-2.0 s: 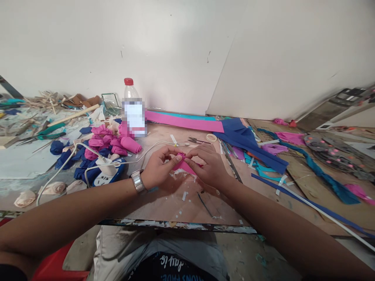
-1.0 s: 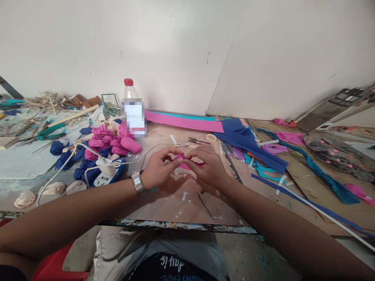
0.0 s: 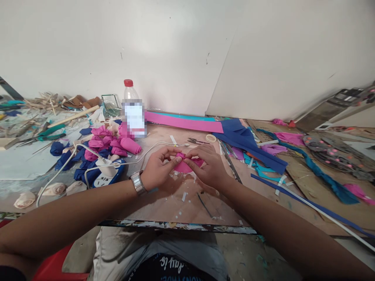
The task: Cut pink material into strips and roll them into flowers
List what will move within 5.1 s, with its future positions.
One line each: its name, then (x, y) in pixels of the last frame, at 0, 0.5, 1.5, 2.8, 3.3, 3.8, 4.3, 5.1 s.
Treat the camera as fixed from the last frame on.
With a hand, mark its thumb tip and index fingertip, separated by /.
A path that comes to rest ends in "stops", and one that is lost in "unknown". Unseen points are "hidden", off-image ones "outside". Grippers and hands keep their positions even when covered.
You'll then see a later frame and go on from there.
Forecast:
left hand: (184, 157)/(182, 153) (184, 158)/(182, 155) (186, 162)/(185, 155) (182, 156)/(183, 155) (183, 156)/(187, 156) (184, 156)/(189, 161) (188, 163)/(190, 158) (184, 156)/(181, 151)
right hand: (184, 159)/(187, 160) (184, 159)/(188, 161) (184, 160)/(187, 161) (185, 159)/(185, 160) (184, 160)/(186, 161) (183, 162)/(180, 154) (189, 155)/(187, 151) (182, 165)/(183, 155)

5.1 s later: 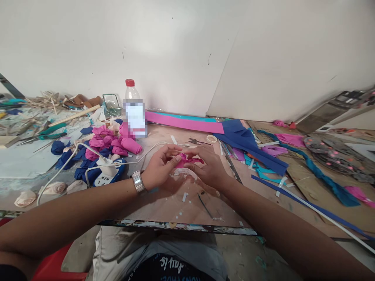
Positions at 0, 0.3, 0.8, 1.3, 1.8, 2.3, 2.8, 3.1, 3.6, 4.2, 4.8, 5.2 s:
left hand: (185, 156)/(182, 152) (185, 156)/(183, 155) (186, 158)/(184, 153) (187, 160)/(188, 157) (186, 158)/(192, 155) (187, 160)/(192, 157) (187, 163)/(187, 155) (184, 159)/(185, 152) (183, 156)/(183, 152) (188, 163)/(183, 156) (186, 159)/(185, 154) (186, 159)/(184, 154)
right hand: (183, 165)/(184, 156) (185, 161)/(189, 161) (185, 161)/(188, 162) (183, 162)/(188, 162) (185, 160)/(188, 158) (186, 162)/(180, 155) (187, 160)/(182, 156) (185, 162)/(183, 155) (187, 158)/(189, 160) stops

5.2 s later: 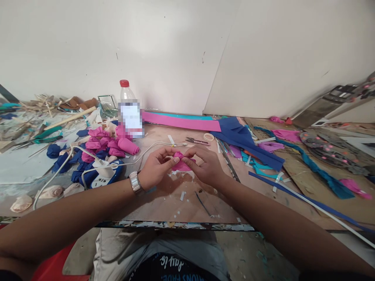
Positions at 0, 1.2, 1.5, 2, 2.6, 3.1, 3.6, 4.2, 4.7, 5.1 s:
pink material flower: (180, 162) (179, 160) (181, 159) (181, 152) (179, 152) (182, 151) (180, 158) (178, 162) stops
left hand: (182, 158)/(180, 153) (180, 156)/(179, 152) (182, 157)/(184, 154) (171, 146)/(168, 154) (177, 152)/(173, 157) (177, 154)/(173, 160) (178, 158)/(173, 149) (181, 160)/(178, 152) (181, 160)/(180, 159) (178, 157)/(179, 156)
right hand: (182, 157)/(185, 160) (183, 158)/(184, 160) (182, 159)/(180, 153) (187, 153)/(184, 146) (185, 154)/(184, 147) (188, 150)/(187, 145) (182, 158)/(177, 151) (181, 162)/(173, 155) (182, 159)/(177, 154) (183, 158)/(179, 151)

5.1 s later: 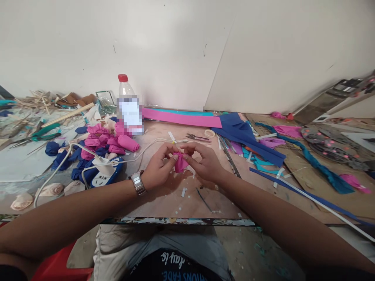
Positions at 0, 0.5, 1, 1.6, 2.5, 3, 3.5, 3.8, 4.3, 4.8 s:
pink material flower: (180, 162) (179, 165) (179, 160) (181, 157) (181, 156) (182, 154) (183, 152) (183, 153) (178, 150) (179, 149)
left hand: (179, 153)/(180, 153) (181, 156)/(182, 148) (185, 159)/(185, 145) (185, 164)/(188, 154) (188, 160)/(188, 165) (186, 160)/(185, 167) (185, 159)/(183, 168) (184, 158)/(181, 160) (181, 153)/(179, 157) (183, 155)/(181, 158)
right hand: (184, 155)/(180, 148) (181, 159)/(173, 153) (182, 157)/(178, 153) (183, 153)/(180, 147) (183, 156)/(179, 147) (181, 157)/(179, 157) stops

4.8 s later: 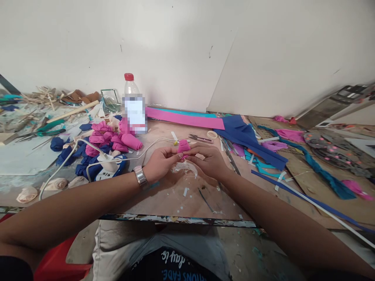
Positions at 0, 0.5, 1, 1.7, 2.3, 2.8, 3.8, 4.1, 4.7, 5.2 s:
pink material flower: (183, 148) (183, 148) (184, 150) (186, 151) (189, 157) (186, 155) (187, 162) (185, 164) stops
left hand: (187, 155)/(184, 157) (187, 157)/(184, 155) (187, 158)/(184, 154) (188, 159)/(187, 152) (184, 159)/(182, 154) (186, 157)/(183, 156) (186, 156)/(184, 160) (187, 156)/(184, 161) (186, 157)/(183, 160) (188, 160)/(184, 167)
right hand: (185, 158)/(182, 154) (185, 159)/(182, 158) (184, 160)/(182, 160) (184, 158)/(192, 158) (181, 163)/(181, 151) (183, 155)/(184, 157) (187, 157)/(183, 156) stops

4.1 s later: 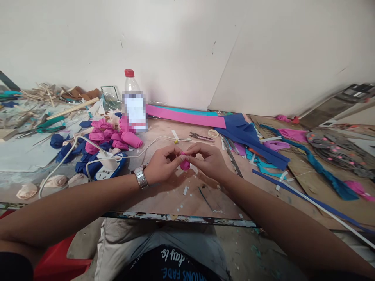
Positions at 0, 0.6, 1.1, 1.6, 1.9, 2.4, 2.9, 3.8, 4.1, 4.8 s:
pink material flower: (185, 162) (183, 161) (183, 161) (178, 158) (178, 159) (180, 159) (181, 158) (179, 158) (180, 157) (177, 154)
left hand: (188, 155)/(185, 159) (186, 155)/(183, 158) (189, 158)/(185, 165) (187, 161)/(180, 166) (188, 163)/(180, 168) (189, 155)/(184, 160) (189, 155)/(180, 155) (190, 157)/(184, 153) (190, 163)/(187, 156) (187, 157)/(183, 156)

